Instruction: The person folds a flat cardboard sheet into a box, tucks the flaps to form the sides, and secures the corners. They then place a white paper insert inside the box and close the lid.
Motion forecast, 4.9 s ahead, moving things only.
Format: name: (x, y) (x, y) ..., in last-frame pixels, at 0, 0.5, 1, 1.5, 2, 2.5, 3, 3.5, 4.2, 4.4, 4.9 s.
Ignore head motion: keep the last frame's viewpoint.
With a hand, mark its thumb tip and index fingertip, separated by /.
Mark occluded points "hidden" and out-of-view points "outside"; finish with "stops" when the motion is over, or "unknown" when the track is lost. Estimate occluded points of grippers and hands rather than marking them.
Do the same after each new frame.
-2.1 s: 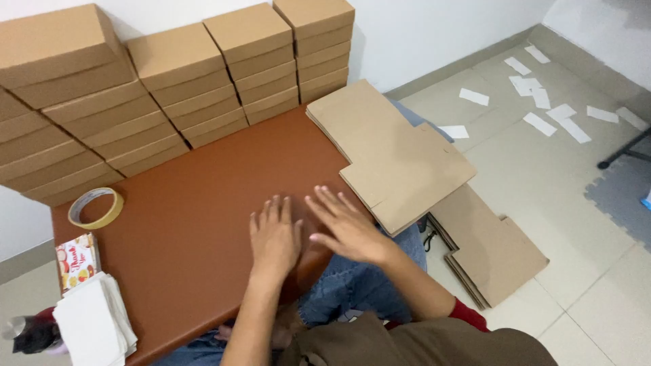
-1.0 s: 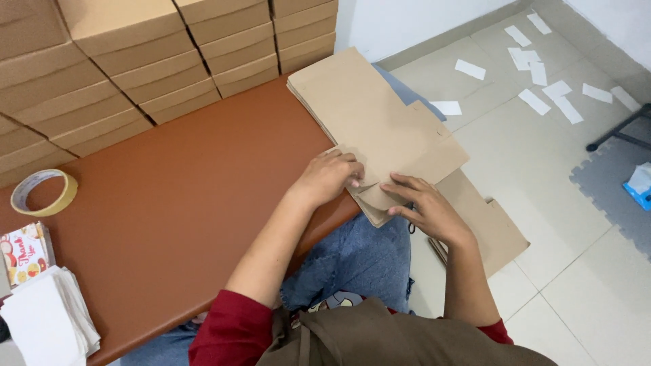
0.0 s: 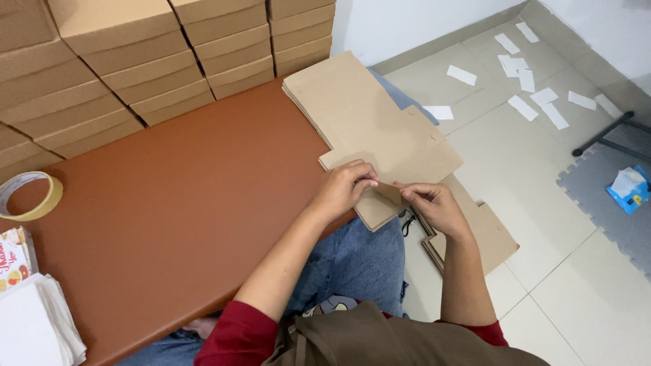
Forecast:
brown cardboard box blank: (372, 138) (374, 140) (364, 130) (339, 139) (344, 165) (198, 246) (175, 224) (168, 212) (168, 216) (186, 221) (192, 209)
left hand: (375, 185)/(374, 184) (375, 186)/(374, 186) (378, 166)/(378, 167) (302, 199)/(308, 201) (261, 229)/(276, 222) (144, 329)/(156, 325) (149, 292)/(141, 306) (156, 278)/(127, 259) (203, 304)/(158, 264) (208, 317)/(172, 275) (148, 260)/(122, 258)
right hand: (398, 193)/(393, 196) (397, 190)/(392, 192) (409, 182)/(406, 169) (428, 188)/(417, 166) (428, 222)/(408, 210) (319, 251)/(300, 248) (273, 223)/(282, 218) (252, 256)/(237, 234) (238, 265)/(220, 227) (273, 283)/(247, 231) (269, 201)/(278, 159)

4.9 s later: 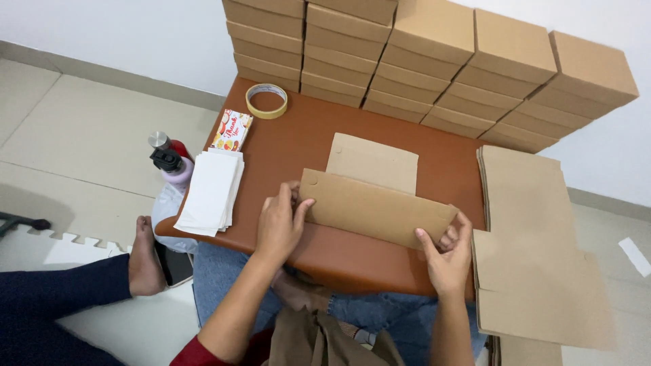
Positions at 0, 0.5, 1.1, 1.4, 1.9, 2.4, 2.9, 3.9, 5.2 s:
brown cardboard box blank: (374, 195) (370, 193) (373, 196) (375, 203) (362, 208) (354, 206) (355, 205) (382, 208) (354, 205)
left hand: (312, 203)/(298, 189) (313, 200)/(306, 186) (336, 221)/(307, 187) (332, 205)/(317, 178) (360, 222)/(351, 191) (360, 225)/(358, 195) (358, 226)/(358, 196) (323, 232)/(325, 215) (349, 248)/(351, 220)
right hand: (420, 232)/(455, 207) (397, 248)/(386, 225) (365, 235)/(351, 218) (392, 253)/(398, 226) (397, 259)/(421, 231) (371, 208)/(383, 191) (374, 227)/(387, 206) (443, 231)/(467, 213) (377, 186)/(385, 169)

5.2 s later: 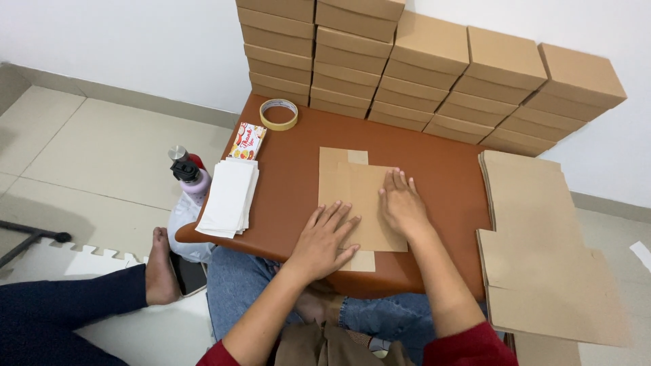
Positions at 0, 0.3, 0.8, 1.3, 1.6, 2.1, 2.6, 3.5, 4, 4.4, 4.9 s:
brown cardboard box blank: (361, 207) (360, 207) (359, 203) (378, 178) (381, 179) (378, 181) (376, 188) (374, 186) stops
left hand: (358, 247)/(359, 221) (358, 247)/(360, 217) (361, 252)/(350, 200) (388, 262)/(404, 233) (378, 245)/(402, 220) (367, 255)/(375, 228) (377, 291)/(385, 264) (330, 257)/(294, 224) (360, 280)/(352, 240) (341, 254)/(358, 224) (357, 241)/(322, 202)
right hand: (382, 190)/(389, 174) (384, 273)/(395, 247) (398, 237)/(399, 223) (433, 162)/(427, 171) (428, 172)/(435, 155) (439, 256)/(430, 249) (430, 275)/(426, 254) (386, 261)/(387, 243) (386, 261)/(388, 240) (395, 259)/(389, 242) (394, 258)/(428, 229)

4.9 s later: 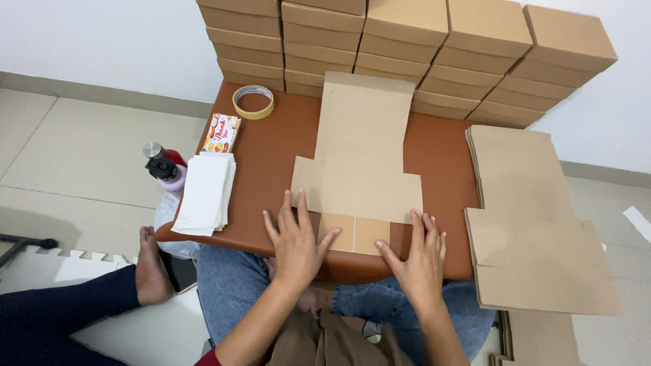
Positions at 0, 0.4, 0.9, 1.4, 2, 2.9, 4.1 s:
brown cardboard box blank: (358, 168) (356, 170) (358, 168) (360, 168) (359, 165) (352, 201) (354, 197)
left hand: (341, 229)/(301, 192) (335, 232)/(337, 196) (337, 236)/(338, 187) (346, 232)/(341, 183) (348, 219)/(350, 196) (341, 223)/(331, 185) (330, 193)/(335, 155)
right hand: (379, 244)/(413, 212) (374, 245)/(385, 205) (377, 244)/(374, 200) (366, 214)/(374, 185) (370, 215)/(367, 201) (361, 223)/(374, 195) (377, 190)/(378, 162)

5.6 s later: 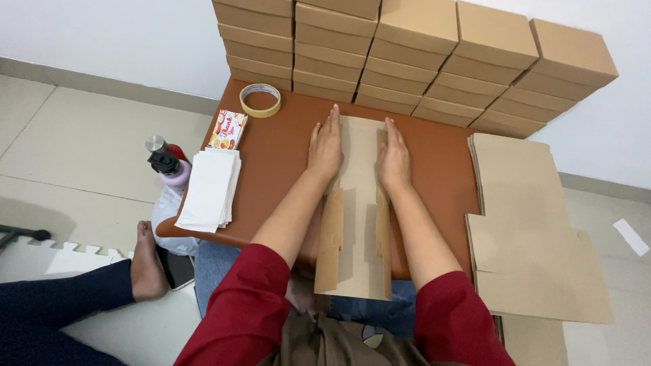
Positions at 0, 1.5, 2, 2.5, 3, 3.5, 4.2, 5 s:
brown cardboard box blank: (358, 198) (360, 150) (364, 150) (378, 160) (371, 161) (370, 164) (367, 167) (363, 172)
left hand: (333, 146)/(335, 108) (300, 155)/(275, 144) (398, 178)/(405, 175) (397, 209)/(397, 211) (405, 219)/(397, 226) (405, 224)/(394, 231) (407, 222)/(401, 228) (410, 227)/(402, 236)
right hand: (386, 148)/(388, 120) (471, 213)/(477, 185) (449, 210)/(452, 205) (434, 209)/(433, 207) (417, 215)/(417, 213) (417, 222)/(418, 220) (416, 222)/(414, 221) (422, 229)/(418, 228)

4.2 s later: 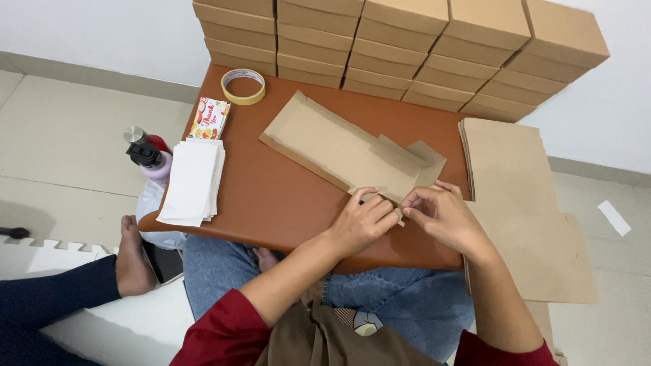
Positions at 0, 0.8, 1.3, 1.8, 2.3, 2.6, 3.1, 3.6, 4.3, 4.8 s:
brown cardboard box blank: (356, 158) (352, 163) (356, 167) (356, 168) (368, 184) (342, 172) (340, 170) (348, 166) stops
left hand: (397, 213)/(391, 219) (400, 219)/(393, 228) (396, 234)/(405, 227) (393, 230)/(402, 232) (311, 220)/(324, 218) (350, 268)/(344, 234) (305, 236)/(300, 240) (317, 213)/(317, 210) stops
right hand: (407, 212)/(404, 211) (413, 219)/(409, 218) (412, 219)/(408, 220) (408, 213)/(401, 217) (438, 239)/(412, 243) (363, 229)/(360, 231) (365, 211)/(362, 206) (337, 223)/(336, 225) (328, 225)/(333, 230) (329, 214)/(331, 221)

